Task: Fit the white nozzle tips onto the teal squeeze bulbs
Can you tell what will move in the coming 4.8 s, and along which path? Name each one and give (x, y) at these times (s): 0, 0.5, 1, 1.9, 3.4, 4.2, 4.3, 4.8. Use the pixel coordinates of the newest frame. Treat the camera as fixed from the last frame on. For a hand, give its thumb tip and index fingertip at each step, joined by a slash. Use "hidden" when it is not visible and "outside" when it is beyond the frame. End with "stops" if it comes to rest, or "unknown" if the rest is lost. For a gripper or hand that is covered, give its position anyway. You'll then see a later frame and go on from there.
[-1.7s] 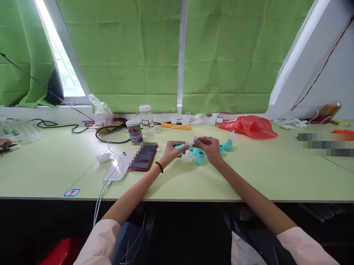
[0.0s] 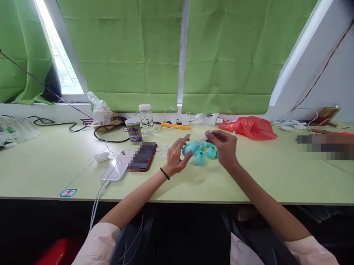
teal squeeze bulb: (191, 149) (242, 148) stops
white nozzle tip: (202, 138) (246, 138) stops
left hand: (189, 149)/(189, 136) (174, 149)/(178, 147) (175, 156)/(176, 155) (175, 148)/(178, 146) (184, 155)/(186, 153) (184, 156)/(187, 149) stops
right hand: (209, 133)/(210, 133) (246, 132)/(248, 134) (245, 130)/(253, 125) (182, 161)/(176, 157) (186, 158)/(184, 152) (186, 156)/(186, 146) stops

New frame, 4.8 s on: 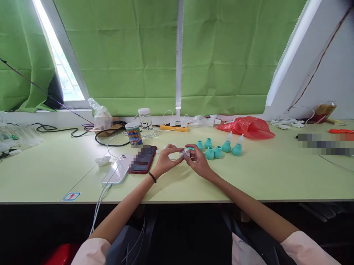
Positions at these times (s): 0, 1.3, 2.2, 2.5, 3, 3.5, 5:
left hand: (183, 157)/(185, 150) (184, 159)/(185, 154) (183, 155)/(185, 152) (182, 156)/(184, 155) (181, 156)/(183, 154) (178, 152)/(180, 150) (188, 164)/(189, 161)
right hand: (185, 156)/(185, 148) (185, 158)/(184, 150) (182, 160)/(182, 157) (182, 161)/(183, 154) (182, 161)/(184, 152) (195, 156)/(199, 148) (195, 165)/(193, 162)

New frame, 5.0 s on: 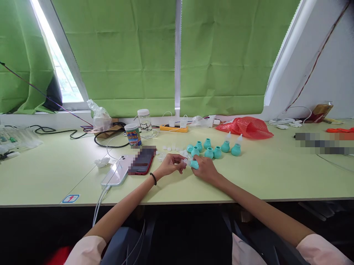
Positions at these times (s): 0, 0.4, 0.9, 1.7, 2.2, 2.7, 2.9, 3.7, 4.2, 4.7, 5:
teal squeeze bulb: (195, 164) (195, 166) (197, 167) (202, 155) (206, 160) (203, 164) stops
translucent nozzle collar: (185, 162) (187, 165) (190, 166) (198, 149) (200, 156) (197, 161) (197, 161) (198, 160) stops
left hand: (188, 165)/(188, 162) (189, 168)/(190, 162) (189, 169)/(193, 164) (173, 149)/(176, 146) (183, 158)/(185, 155) (188, 158)/(190, 154) (188, 158)/(189, 155) (191, 151)/(191, 150) (192, 157)/(192, 153) (191, 155)/(191, 155) (191, 155)/(191, 156)
right hand: (194, 166)/(192, 163) (194, 171)/(194, 169) (196, 174)/(192, 172) (193, 153)/(196, 156) (198, 160)/(198, 158) (197, 164)/(195, 162) (196, 165)/(196, 163) (196, 163)/(197, 162) (196, 162)/(198, 164) stops

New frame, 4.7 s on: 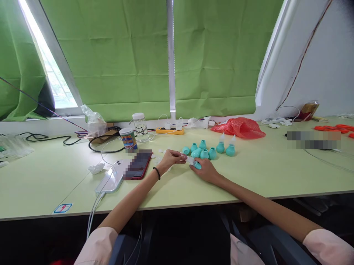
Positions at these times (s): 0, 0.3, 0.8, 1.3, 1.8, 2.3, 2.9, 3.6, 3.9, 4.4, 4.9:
teal squeeze bulb: (197, 166) (198, 165) (197, 164) (195, 171) (196, 171) (198, 170) (194, 168) (228, 150) (229, 155) (228, 156) (226, 158)
translucent nozzle collar: (191, 161) (191, 161) (191, 161) (189, 160) (188, 159) (189, 159) (189, 159) (229, 139) (232, 146) (230, 147) (229, 148)
white nozzle tip: (187, 158) (187, 159) (188, 158) (185, 155) (185, 155) (186, 156) (187, 157) (229, 131) (234, 140) stops
left hand: (186, 158)/(186, 158) (186, 158)/(187, 158) (187, 156)/(187, 158) (184, 152)/(185, 154) (184, 153)/(187, 156) (184, 153)/(188, 155) (186, 154)/(191, 157) (178, 150)/(179, 149) (176, 160)/(178, 157) (177, 163)/(178, 163) (177, 161)/(177, 161)
right hand: (191, 165)/(193, 167) (191, 166)/(193, 167) (189, 165)/(193, 168) (184, 159)/(188, 166) (183, 162)/(188, 167) (185, 161)/(190, 167) (183, 163)/(189, 167) (225, 143)/(225, 142) (229, 150)/(231, 148) (228, 153)/(230, 150) (225, 155)/(230, 146)

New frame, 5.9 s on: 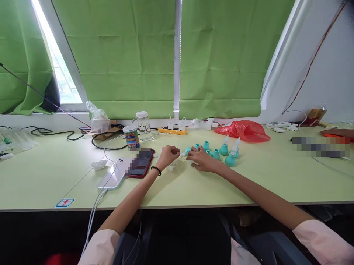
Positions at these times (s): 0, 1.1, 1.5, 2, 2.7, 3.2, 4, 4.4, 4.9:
teal squeeze bulb: (208, 153) (208, 153) (208, 153) (208, 153) (208, 153) (208, 153) (207, 157) (203, 157) (202, 161)
left hand: (179, 153)/(180, 152) (186, 159)/(187, 156) (187, 159)/(190, 155) (187, 161)/(190, 154) (186, 162)/(191, 155) (188, 156)/(189, 158) (186, 153)/(188, 152) (186, 153)/(188, 153) (189, 158)/(191, 157)
right hand: (192, 163)/(187, 162) (188, 155)/(187, 158) (190, 153)/(188, 157) (190, 152)/(190, 156) (190, 153)/(189, 157) (189, 155)/(189, 157) (207, 154)/(211, 150) (202, 160)/(203, 157) (198, 162)/(198, 158)

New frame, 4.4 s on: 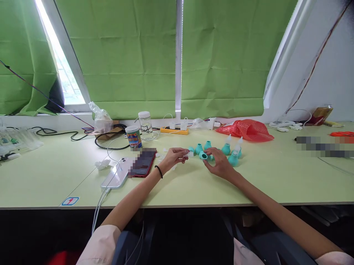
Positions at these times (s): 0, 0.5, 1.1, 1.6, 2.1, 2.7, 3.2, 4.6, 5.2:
teal squeeze bulb: (206, 156) (204, 160) (202, 164) (202, 166) (203, 165) (205, 163) (206, 163) (202, 165) (203, 165)
translucent nozzle collar: (190, 154) (190, 156) (192, 160) (194, 163) (195, 162) (200, 157) (200, 160) (196, 162) (194, 162)
left hand: (188, 152)/(190, 153) (191, 158)/(193, 156) (195, 162)/(195, 161) (196, 167)/(197, 164) (198, 167)/(200, 160) (180, 157)/(181, 153) (181, 158)/(184, 154) (189, 159)/(190, 159) (188, 160)/(191, 159)
right hand: (205, 160)/(205, 156) (200, 162)/(200, 158) (201, 165)/(199, 163) (199, 171)/(200, 170) (199, 173)/(199, 170) (199, 162)/(200, 162) (199, 165)/(200, 165) (196, 167)/(196, 163) (195, 168)/(195, 166)

